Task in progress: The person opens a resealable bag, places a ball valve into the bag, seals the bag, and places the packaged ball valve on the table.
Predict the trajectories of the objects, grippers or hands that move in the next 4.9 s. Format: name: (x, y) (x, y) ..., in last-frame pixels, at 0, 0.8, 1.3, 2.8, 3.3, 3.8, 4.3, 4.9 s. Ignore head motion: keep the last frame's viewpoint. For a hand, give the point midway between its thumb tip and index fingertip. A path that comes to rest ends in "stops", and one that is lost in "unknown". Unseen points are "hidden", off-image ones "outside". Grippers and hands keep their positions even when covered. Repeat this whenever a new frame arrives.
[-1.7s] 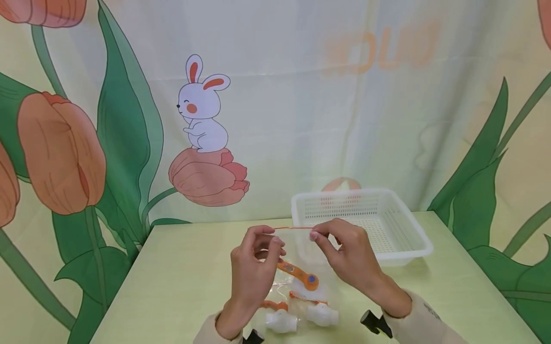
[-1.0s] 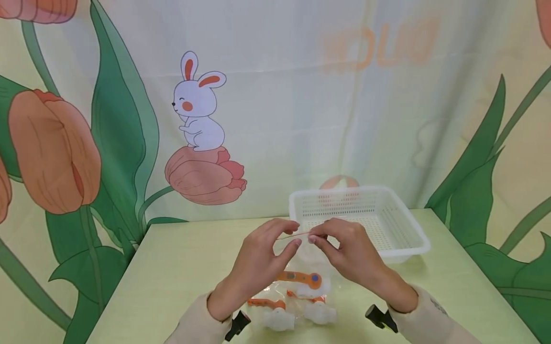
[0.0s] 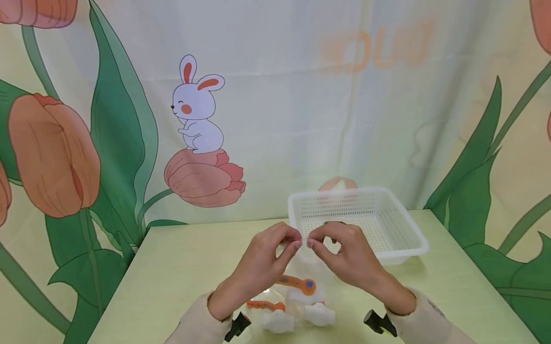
clear zip bag with white, orange-handled ball valve: (293, 276) (294, 278) (295, 278) (301, 276) stops
left hand: (293, 236) (289, 241) (284, 244) (270, 248) (270, 250) (266, 248) (263, 249) (261, 253)
right hand: (298, 236) (300, 239) (301, 238) (309, 233) (310, 232) stops

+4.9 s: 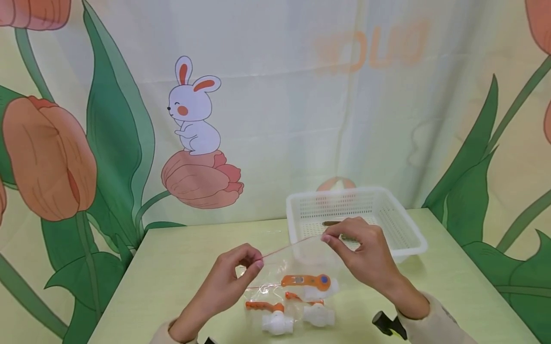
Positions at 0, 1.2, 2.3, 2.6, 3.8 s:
left hand: (259, 254) (268, 253) (281, 248) (284, 247) (268, 248)

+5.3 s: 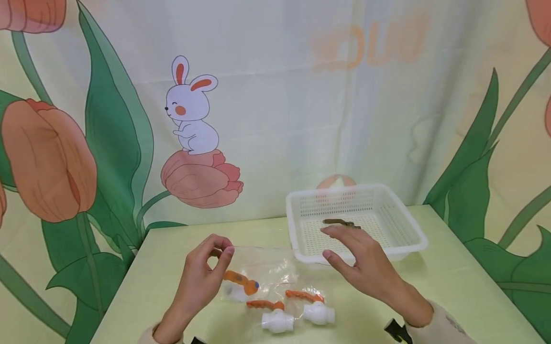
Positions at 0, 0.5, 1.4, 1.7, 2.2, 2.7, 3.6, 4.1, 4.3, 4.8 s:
clear zip bag with white, orange-handled ball valve: (251, 279) (231, 275) (219, 287) (216, 281) stops
left hand: (232, 240) (217, 244) (201, 257) (194, 246) (194, 238) (197, 238) (214, 227) (239, 229) (240, 234) (240, 247)
right hand: (311, 235) (322, 249) (325, 251) (327, 251) (330, 250) unknown

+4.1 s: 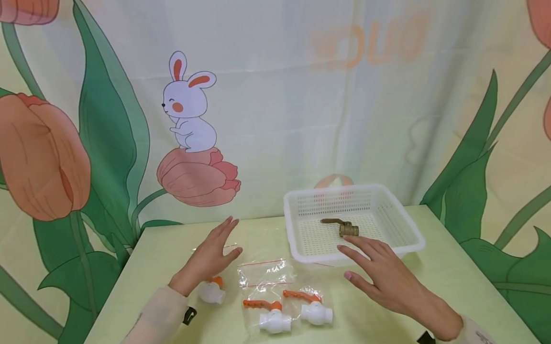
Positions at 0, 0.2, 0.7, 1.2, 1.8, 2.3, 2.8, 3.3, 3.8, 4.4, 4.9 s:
clear zip bag with red seal strip: (263, 279) (263, 279) (263, 279) (263, 279) (266, 277) (270, 279) (259, 267) (251, 237) (265, 222) (298, 213) (320, 215)
left hand: (237, 229) (237, 234) (237, 247) (247, 258) (247, 267) (242, 259) (232, 241) (224, 222) (232, 217) (264, 225) (278, 233)
right hand: (328, 251) (329, 251) (330, 252) (330, 253) (328, 256) (329, 255) (324, 243) (315, 232) (304, 224) (289, 216) (289, 221)

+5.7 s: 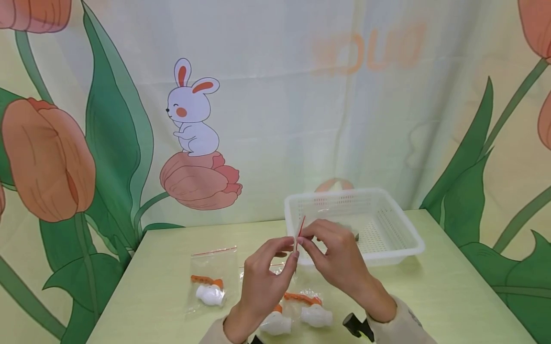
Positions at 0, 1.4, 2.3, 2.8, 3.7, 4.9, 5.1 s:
clear zip bag with red seal strip: (319, 234) (294, 251) (282, 250) (269, 249) (261, 247) (266, 252) (266, 252)
left hand: (287, 238) (266, 240) (256, 243) (244, 240) (235, 243) (241, 250) (240, 252)
right hand: (289, 232) (308, 238) (309, 229) (317, 205) (319, 198) (313, 221) (314, 223)

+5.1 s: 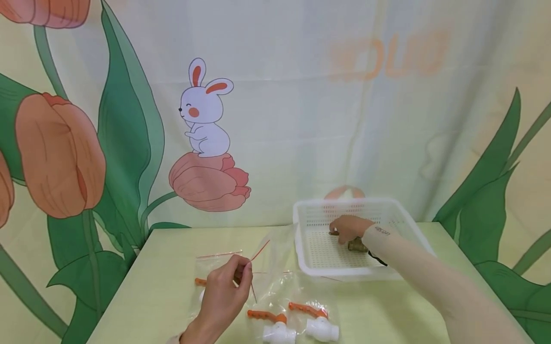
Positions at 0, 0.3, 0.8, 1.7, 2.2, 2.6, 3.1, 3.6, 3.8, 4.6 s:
clear zip bag with red seal strip: (275, 260) (274, 260) (274, 261) (274, 262) (273, 263) (273, 261) (277, 252) (283, 243) (286, 241) (306, 249)
brass ball valve: (355, 244) (353, 244) (350, 246) (365, 246) (359, 246) (358, 242) (355, 226) (353, 223) (344, 226) (315, 251)
left hand: (248, 258) (248, 257) (246, 258) (245, 258) (245, 258) (245, 256) (250, 246) (257, 238) (260, 235) (277, 235)
right hand: (322, 230) (322, 231) (322, 239) (333, 221) (344, 218) (348, 213) (351, 202) (360, 198) (360, 202) (329, 219)

